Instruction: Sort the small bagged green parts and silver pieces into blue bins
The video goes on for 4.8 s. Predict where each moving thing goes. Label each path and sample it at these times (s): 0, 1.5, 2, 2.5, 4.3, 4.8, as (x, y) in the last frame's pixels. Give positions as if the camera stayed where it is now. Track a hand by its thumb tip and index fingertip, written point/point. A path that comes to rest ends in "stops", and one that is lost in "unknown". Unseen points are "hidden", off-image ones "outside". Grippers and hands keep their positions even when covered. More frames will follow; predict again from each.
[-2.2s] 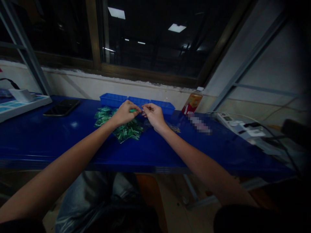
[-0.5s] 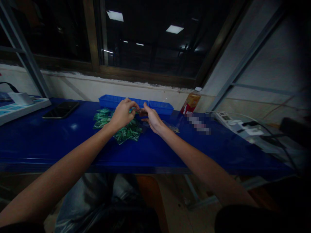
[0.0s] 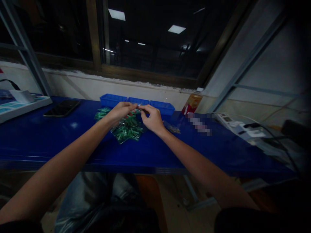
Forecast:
small clear bag of silver pieces: (138, 107) (155, 118) (150, 122) (151, 119) (142, 115) (138, 112)
right hand: (141, 111)/(135, 109) (151, 118)/(151, 115) (150, 125)/(146, 119) (150, 117)/(150, 116) (140, 116)/(139, 116) (141, 111)/(137, 110)

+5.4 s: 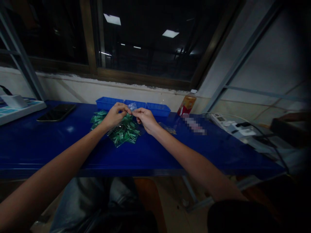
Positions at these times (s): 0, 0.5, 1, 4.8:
small clear bag of silver pieces: (132, 108) (130, 113) (135, 115) (132, 119)
right hand: (132, 112)/(134, 113) (135, 116)/(131, 115) (135, 109)/(134, 114) (131, 117)/(131, 120)

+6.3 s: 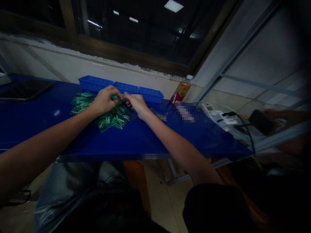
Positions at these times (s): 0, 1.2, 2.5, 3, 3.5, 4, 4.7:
small clear bag of silver pieces: (123, 100) (118, 97) (124, 104) (130, 111) (132, 111) (126, 95) (129, 92)
left hand: (118, 99)/(122, 99) (117, 92)/(118, 94) (122, 102)/(121, 105) (130, 107)/(128, 107) (134, 117)/(130, 113) (124, 92)/(122, 92) (124, 94)/(126, 94)

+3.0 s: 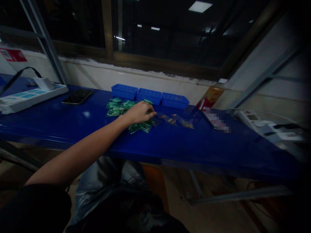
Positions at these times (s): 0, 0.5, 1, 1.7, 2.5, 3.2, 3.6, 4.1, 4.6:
small clear bag of silver pieces: (155, 116) (156, 116) (152, 101) (155, 98) (152, 99) (152, 100) (150, 99) (153, 102) (149, 98)
left hand: (156, 113)/(153, 113) (158, 122)/(154, 118) (150, 98)/(149, 98) (151, 100)/(152, 100) (148, 97)/(148, 98) (146, 100)/(149, 99) (149, 97)/(147, 98) (149, 103)/(152, 102) (145, 89)/(148, 102)

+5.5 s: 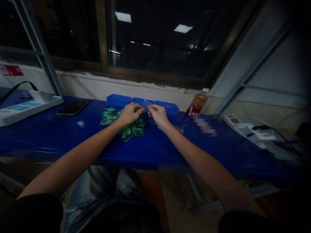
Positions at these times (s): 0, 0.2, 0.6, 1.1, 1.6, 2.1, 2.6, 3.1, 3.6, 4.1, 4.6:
small clear bag of silver pieces: (146, 106) (141, 107) (144, 105) (166, 96) hidden hidden hidden hidden hidden hidden hidden
small bag of green parts: hidden hidden hidden (140, 121) (141, 120) (142, 118) (141, 112) (140, 110) (144, 111) (141, 108) (139, 109)
left hand: (143, 109)/(143, 110) (138, 100)/(140, 109) (140, 105)/(140, 106) (140, 115)/(136, 116) (138, 118)/(136, 118) (138, 118)/(137, 117) (139, 109)/(137, 116) (140, 106)/(138, 109) (142, 111)/(142, 110) (138, 99)/(139, 112) (136, 98)/(138, 113)
right hand: (148, 107)/(145, 107) (147, 108)/(142, 106) (147, 108)/(146, 102) (167, 99)/(166, 95) (142, 118)/(143, 115) (143, 117)/(142, 112) (146, 113)/(145, 110) (148, 114)/(144, 112) (147, 106)/(145, 112) (145, 110)/(143, 111) (145, 110)/(139, 108)

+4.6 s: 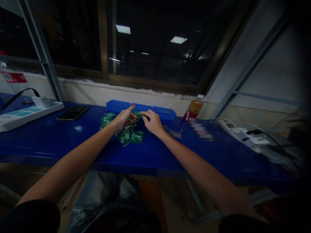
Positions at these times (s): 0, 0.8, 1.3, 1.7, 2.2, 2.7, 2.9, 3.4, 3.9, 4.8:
small bag of green parts: (137, 115) (137, 115) (137, 114) (138, 117) (144, 117) (138, 114) (139, 110) (141, 112) (140, 114) (146, 97)
left hand: (135, 104)/(136, 118) (136, 105)/(137, 118) (136, 105)/(137, 118) (136, 111)/(136, 115) (142, 118)/(144, 118) (135, 105)/(136, 112) (138, 110)/(137, 110) (138, 107)/(139, 116) (138, 111)/(136, 114) (131, 111)/(130, 112)
right hand: (143, 115)/(138, 114) (143, 115)/(138, 113) (143, 115)/(138, 113) (143, 120)/(138, 113) (145, 113)/(144, 115) (143, 114)/(140, 114) (143, 111)/(141, 116) (144, 113)/(140, 111) (145, 118)/(140, 111) (150, 97)/(149, 97)

